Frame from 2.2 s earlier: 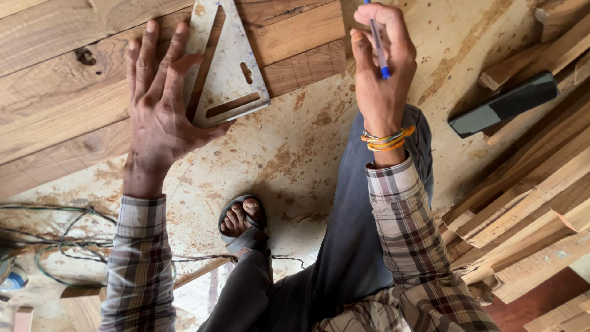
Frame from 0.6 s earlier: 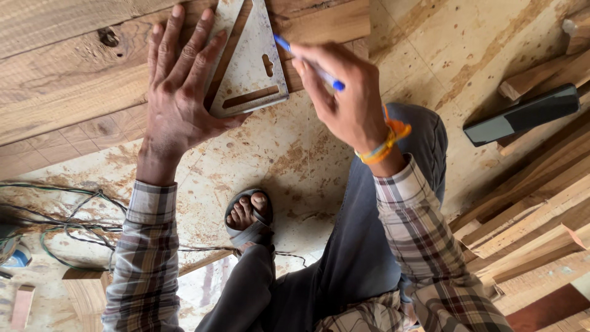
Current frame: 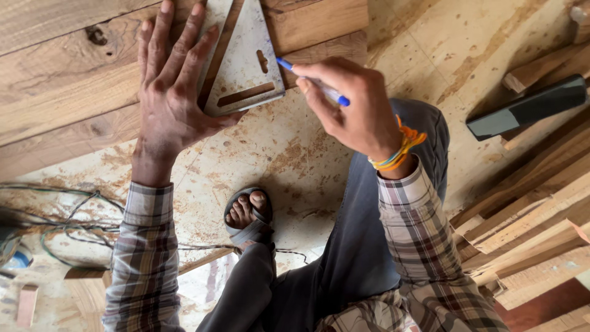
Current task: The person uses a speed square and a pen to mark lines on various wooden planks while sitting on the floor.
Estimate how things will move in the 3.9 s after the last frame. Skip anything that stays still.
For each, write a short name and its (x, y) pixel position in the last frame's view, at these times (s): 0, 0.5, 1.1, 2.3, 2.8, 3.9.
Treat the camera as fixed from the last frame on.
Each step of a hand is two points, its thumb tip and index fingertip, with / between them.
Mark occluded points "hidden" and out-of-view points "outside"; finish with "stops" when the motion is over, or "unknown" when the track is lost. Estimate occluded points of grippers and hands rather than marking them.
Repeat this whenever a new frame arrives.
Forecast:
metal speed square: (241, 53) (258, 48) (266, 45) (267, 46) (269, 50) (277, 37)
blue and clear ballpoint pen: (313, 81) (370, 29) (366, 24) (332, 38) (340, 62) (399, 22)
left hand: (246, 111)/(216, 30) (262, 107)/(240, 32) (269, 102)/(255, 35) (267, 102)/(254, 39) (274, 101)/(258, 36) (275, 95)/(266, 26)
right hand: (307, 74)/(301, 66) (355, 19)/(349, 8) (350, 19)/(345, 13) (327, 31)/(323, 22) (331, 55)/(327, 44) (372, 14)/(364, 9)

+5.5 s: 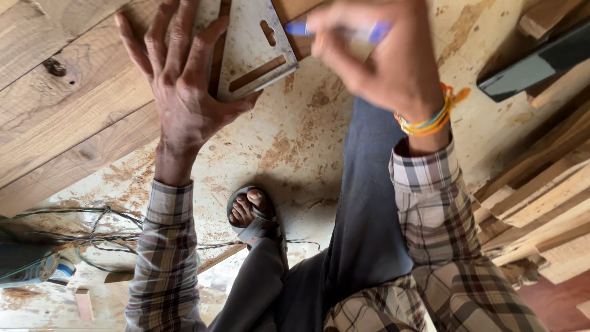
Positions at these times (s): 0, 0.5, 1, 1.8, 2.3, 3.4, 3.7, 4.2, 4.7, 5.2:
metal speed square: (242, 32) (259, 23) (246, 44) (129, 177) (198, 82) (199, 69) (197, 69) (197, 68) (198, 71) (202, 68)
blue and clear ballpoint pen: (337, 30) (384, 12) outside (277, 208) outside (280, 31) (276, 33) (249, 50) (225, 40) (251, 83)
left hand: (256, 93)/(227, 20) (276, 79)/(246, 8) (246, 110)/(242, 105) (180, 195)/(175, 203) (206, 136)/(202, 143) (207, 120)/(198, 133) stops
right hand: (331, 22)/(321, 27) outside/(372, 4) outside (265, 188)/(243, 208) outside (317, 10)/(260, 24) (304, 14)/(255, 26) (240, 53)/(232, 31) (218, 42)/(201, 17) (244, 83)/(233, 67)

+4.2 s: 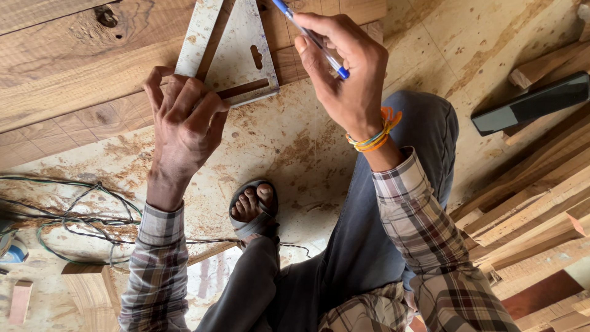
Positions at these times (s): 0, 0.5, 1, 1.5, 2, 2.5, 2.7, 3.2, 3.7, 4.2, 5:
metal speed square: (233, 47) (233, 50) (236, 48) (231, 46) (209, 54) (198, 56) (202, 53) (203, 52) (201, 53) (206, 55) (180, 65)
blue and clear ballpoint pen: (311, 37) (293, 22) (304, 67) (312, 65) (334, 39) (326, 45) (327, 41) (323, 40) (307, 42) (274, 28) (332, 38)
left hand: (228, 100)/(220, 108) (228, 105)/(221, 110) (228, 102)/(220, 109) (226, 97)/(218, 107) (199, 106)/(192, 117) (189, 105)/(183, 118) (192, 108)/(184, 118) (194, 108)/(187, 118) (192, 107)/(187, 118) (196, 104)/(189, 115) (174, 113)/(168, 121)
right hand: (301, 38)/(301, 16) (284, 23)/outside (299, 66)/(290, 49) (303, 63)/(298, 51) (322, 37)/(319, 24) (313, 41)/(309, 26) (311, 39)/(309, 28) (308, 39)/(306, 27) (296, 37)/(287, 20) (253, 23)/(249, 16) (317, 38)/(315, 19)

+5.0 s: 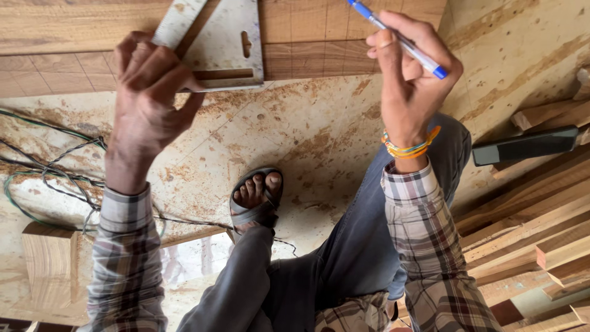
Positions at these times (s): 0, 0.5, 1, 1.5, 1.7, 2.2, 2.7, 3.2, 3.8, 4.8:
metal speed square: (218, 34) (228, 38) (228, 37) (229, 37) (229, 37) (227, 37) (231, 36) (230, 36) (202, 47) (204, 53)
blue and clear ballpoint pen: (396, 37) (388, 39) (380, 39) (380, 39) (382, 39) (379, 39) (328, 27) (303, 57) (339, 100) (327, 96)
left hand: (200, 83)/(193, 91) (210, 85)/(198, 96) (212, 85)/(200, 96) (213, 85)/(200, 96) (212, 86)/(199, 96) (212, 84)/(199, 94) (215, 84)/(200, 96) (210, 80)/(198, 94) (180, 82)/(174, 97) (184, 94)/(172, 106)
right hand: (382, 34)/(383, 15) (372, 33)/(373, 19) (366, 36)/(366, 25) (366, 36)/(365, 22) (366, 36)/(367, 22) (365, 34)/(366, 19) (317, 19)/outside (298, 57)/(288, 38) (326, 100)/(326, 81) (313, 97)/(311, 79)

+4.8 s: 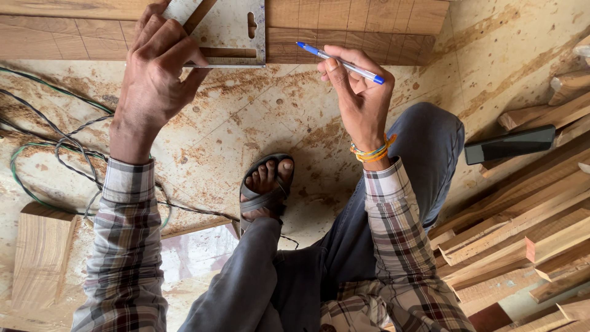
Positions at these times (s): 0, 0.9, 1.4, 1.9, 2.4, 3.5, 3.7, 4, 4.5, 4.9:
metal speed square: (229, 21) (229, 20) (228, 16) (222, 14) (222, 12) (202, 12) (203, 11) (205, 13) stops
blue and clear ballpoint pen: (340, 63) (336, 62) (324, 43) outside (283, 23) (321, 57) stops
left hand: (204, 60)/(192, 68) (204, 59)/(193, 66) (205, 57)/(192, 65) (199, 58)/(191, 63) (204, 57)/(193, 61) (187, 63)/(172, 65) (187, 63)/(172, 66) (188, 64)/(173, 67) stops
right hand: (328, 62)/(327, 47) (324, 61)/(322, 48) (315, 42)/(315, 22) outside (269, 21)/(265, 11) (310, 57)/(304, 41) stops

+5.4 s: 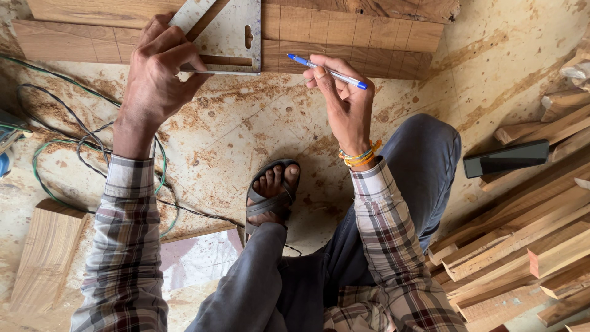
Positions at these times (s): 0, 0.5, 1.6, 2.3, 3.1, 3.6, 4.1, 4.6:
metal speed square: (228, 28) (228, 25) (234, 29) (227, 23) (185, 35) (188, 37) (189, 35) (186, 23)
blue and clear ballpoint pen: (327, 71) (329, 70) (304, 3) (318, 83) (310, 91) (306, 96) (291, 79) outside
left hand: (208, 74)/(195, 73) (207, 69)/(195, 70) (217, 76)/outside (208, 67)/(191, 55) (152, 76)/(133, 71) (155, 75)/(135, 74) (159, 75)/(136, 73) (150, 66)/(132, 67)
right hand: (317, 71)/(312, 56) (319, 70)/(314, 55) outside (306, 83)/(302, 68) unknown

